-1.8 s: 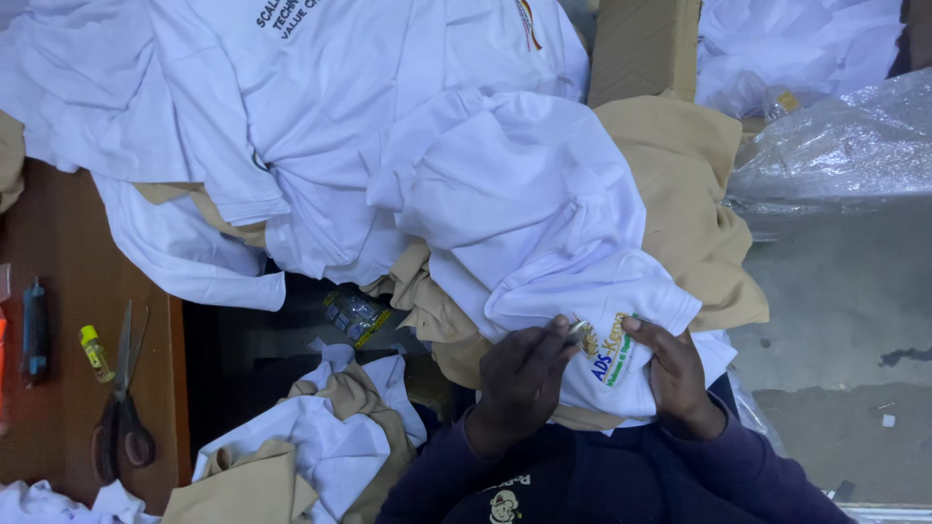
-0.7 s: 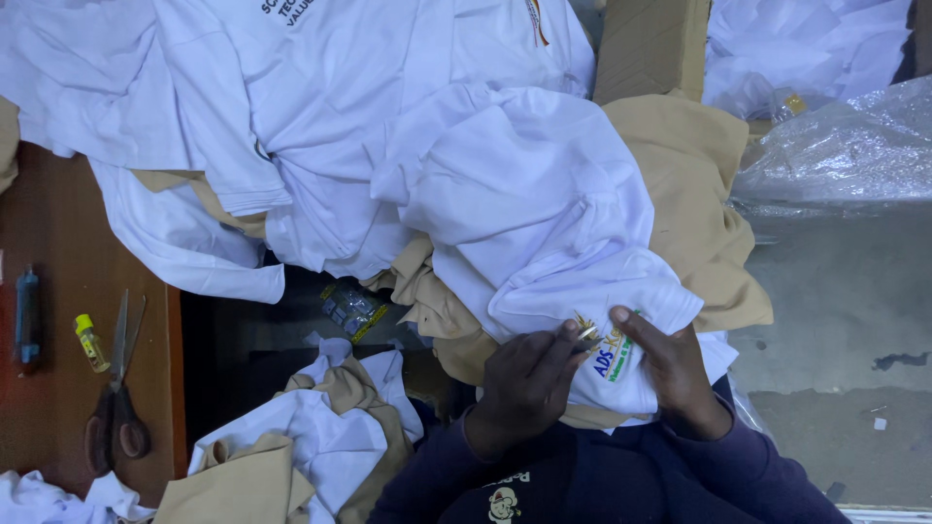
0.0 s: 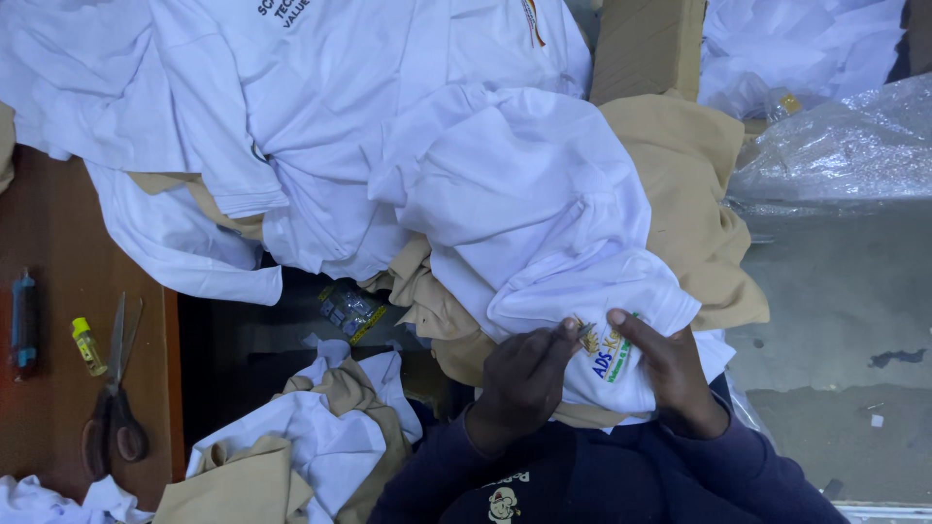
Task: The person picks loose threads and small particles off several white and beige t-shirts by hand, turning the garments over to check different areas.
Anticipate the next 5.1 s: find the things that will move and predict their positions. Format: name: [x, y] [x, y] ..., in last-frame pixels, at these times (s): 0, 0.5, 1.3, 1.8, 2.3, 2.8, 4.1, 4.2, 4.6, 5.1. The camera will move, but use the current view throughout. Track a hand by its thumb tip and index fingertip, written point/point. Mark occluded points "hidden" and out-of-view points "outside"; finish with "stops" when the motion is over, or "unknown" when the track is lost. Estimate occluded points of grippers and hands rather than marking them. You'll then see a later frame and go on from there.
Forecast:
pink thread snips: [581, 333] [581, 342] [585, 339] [583, 349] [584, 349] [580, 345] [588, 353] [584, 352] [572, 348] [572, 345]
left hand: [575, 343]/[573, 323] [580, 358]/[573, 329] [574, 350]/[577, 327] [579, 361]/[577, 334] [582, 362]/[579, 333] [578, 361]/[575, 334] [586, 365]/[586, 340] [582, 364]/[580, 337] [571, 364]/[568, 336] [573, 356]/[566, 331]
right hand: [611, 315]/[609, 299] [612, 310]/[614, 300] [614, 313]/[613, 301] [617, 306]/[617, 294] [616, 306]/[617, 295] [616, 307]/[617, 299] [619, 309]/[620, 297] [615, 307]/[621, 306] [628, 330]/[621, 307] [632, 320]/[626, 306]

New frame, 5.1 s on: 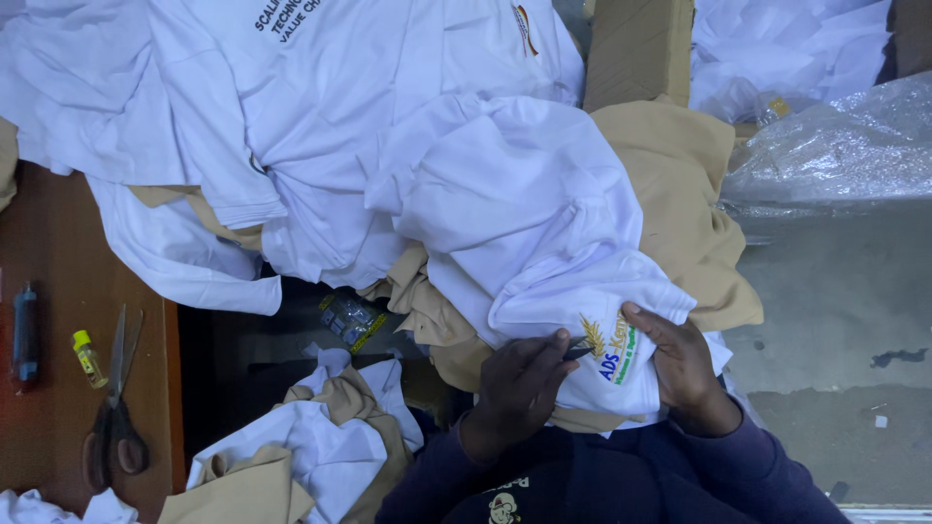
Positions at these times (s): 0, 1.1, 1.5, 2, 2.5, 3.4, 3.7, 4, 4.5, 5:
pink thread snips: [571, 349] [556, 340] [563, 340] [560, 335] [566, 340] [569, 352] [571, 354] [629, 493] [557, 410] [496, 339]
left hand: [572, 360]/[565, 335] [547, 346]/[558, 329] [552, 345]/[566, 327] [556, 344]/[576, 329] [558, 349]/[579, 334] [558, 360]/[560, 338] [566, 367]/[564, 337] [643, 518]/[657, 485] [591, 403]/[629, 388] [491, 329]/[502, 278]
right hand: [632, 324]/[625, 311] [606, 323]/[591, 304] [599, 325]/[587, 311] [601, 325]/[593, 308] [608, 326]/[596, 311] [605, 331]/[598, 306] [637, 343]/[647, 288] [678, 295]/[622, 299] [668, 291]/[577, 303] [662, 293]/[587, 286]

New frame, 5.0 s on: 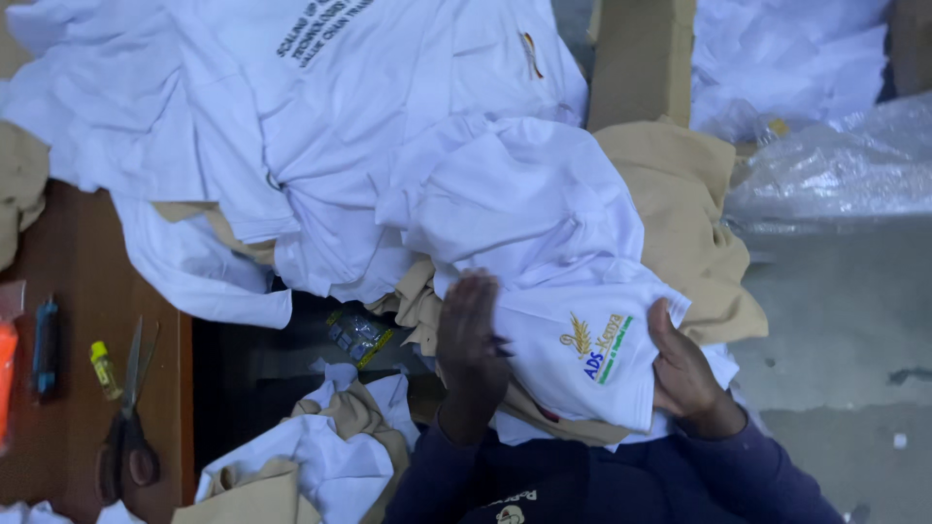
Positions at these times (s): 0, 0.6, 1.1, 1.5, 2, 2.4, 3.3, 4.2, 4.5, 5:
pink thread snips: [498, 346] [596, 436] [491, 330] [552, 338] [548, 341] [554, 340] [552, 344] [548, 346] [551, 345] [556, 343]
left hand: [493, 337]/[505, 287] [571, 378]/[599, 347] [477, 333]/[492, 281] [553, 358]/[549, 314] [548, 356]/[547, 322] [552, 353]/[558, 324] [550, 355]/[556, 323] [544, 357]/[559, 328] [547, 356]/[561, 331] [550, 351]/[567, 336]
right hand: [661, 304]/[588, 297] [647, 304]/[597, 312] [638, 307]/[588, 303] [604, 327]/[593, 303] [608, 324]/[596, 308] [600, 324]/[594, 308] stops

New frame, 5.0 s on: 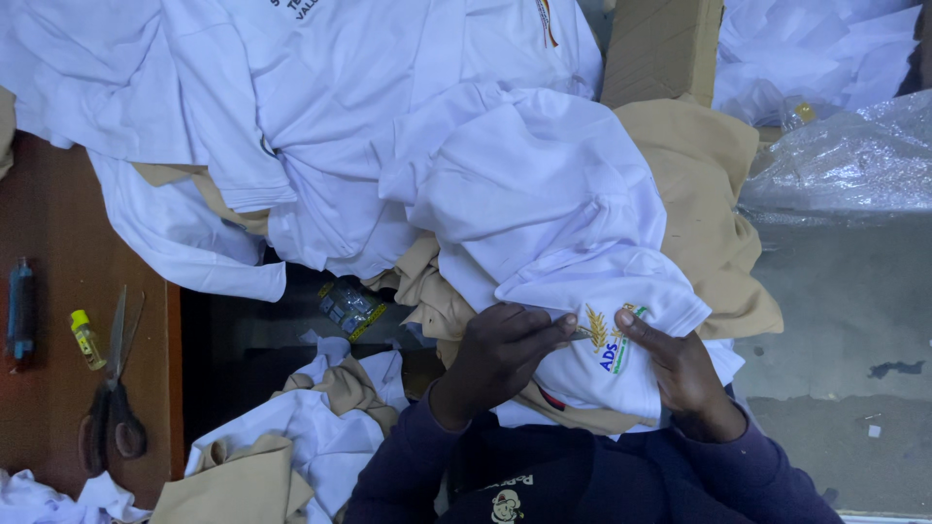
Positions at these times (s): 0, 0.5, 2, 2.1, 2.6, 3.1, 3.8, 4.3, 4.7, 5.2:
white t-shirt with embroidered logos: [556, 242] [554, 243] [547, 225] [547, 241] [547, 258] [550, 260] [549, 250] [554, 251] [549, 257] [538, 267]
pink thread snips: [572, 332] [572, 331] hidden hidden [87, 455] stops
yellow lighter: [87, 339] [87, 339] [87, 339] [72, 331] [432, 352] [528, 400] [524, 408] [509, 410] [512, 412] hidden
left hand: [563, 339]/[582, 324] [555, 335]/[580, 317] [81, 379]/[62, 374] [83, 342]/[74, 347] [403, 382]/[415, 372] [517, 372]/[544, 422] [512, 372]/[544, 412] [504, 369]/[537, 408] [513, 368]/[541, 400] [531, 386]/[537, 416]
right hand: [611, 313]/[600, 300] [611, 313]/[605, 293] [642, 336]/[611, 318] [639, 354]/[606, 338] [616, 376]/[609, 333] [644, 392]/[615, 356] [653, 385]/[636, 360] [655, 385]/[635, 355] [655, 388]/[631, 351] [652, 395]/[624, 338]

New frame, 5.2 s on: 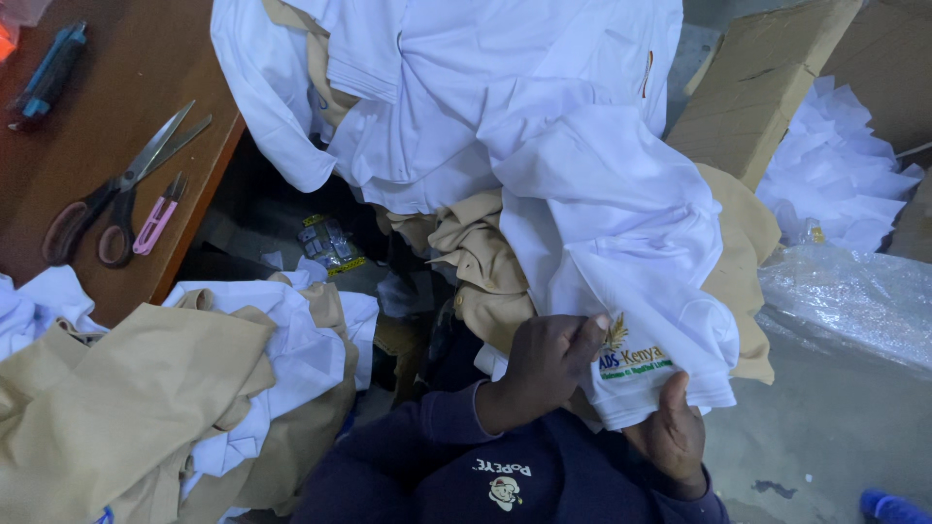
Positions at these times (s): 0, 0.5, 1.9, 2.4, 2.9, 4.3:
white t-shirt with embroidered logos: [616, 243] [616, 243] [620, 232] [607, 256] [608, 257] [601, 262]
pink thread snips: [157, 218] [157, 218] [157, 218] [320, 239] [561, 272] hidden
left hand: [604, 321]/[583, 356] [599, 324]/[578, 357] [118, 189]/[84, 170] [322, 241]/[321, 219] [561, 271]/[570, 229] [608, 351]/[628, 341]
right hand: [682, 374]/[659, 330] [684, 371]/[655, 328] [631, 381]/[631, 350] [628, 361]/[615, 326] [606, 401]/[591, 370] [649, 369]/[651, 321]

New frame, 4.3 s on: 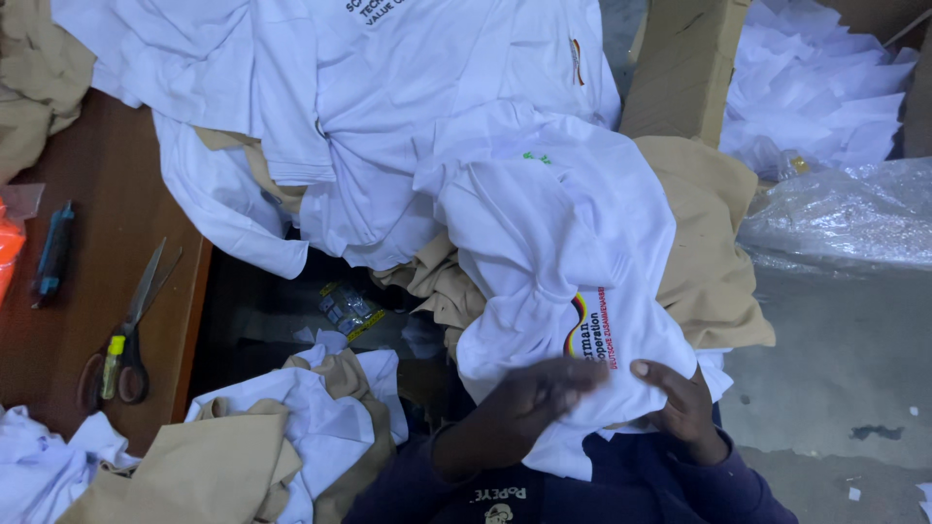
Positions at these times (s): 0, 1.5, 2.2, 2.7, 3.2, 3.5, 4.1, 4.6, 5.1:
pink thread snips: hidden [567, 349] [572, 347] [579, 351] [574, 349] [571, 341] [579, 354] [592, 344] [597, 340]
left hand: [555, 375]/[578, 356] [561, 377]/[566, 339] [569, 381]/[570, 339] [574, 379]/[573, 339] [574, 368]/[579, 337] [573, 360]/[580, 333] [588, 383]/[582, 333] [607, 375]/[602, 313] [592, 360]/[597, 324]
right hand: [634, 365]/[630, 312] [615, 393]/[613, 362] [608, 368]/[616, 335] [612, 378]/[615, 346] [611, 367]/[611, 330] [611, 364]/[613, 327] [618, 366]/[612, 334] [626, 380]/[622, 338] [645, 376]/[639, 360]

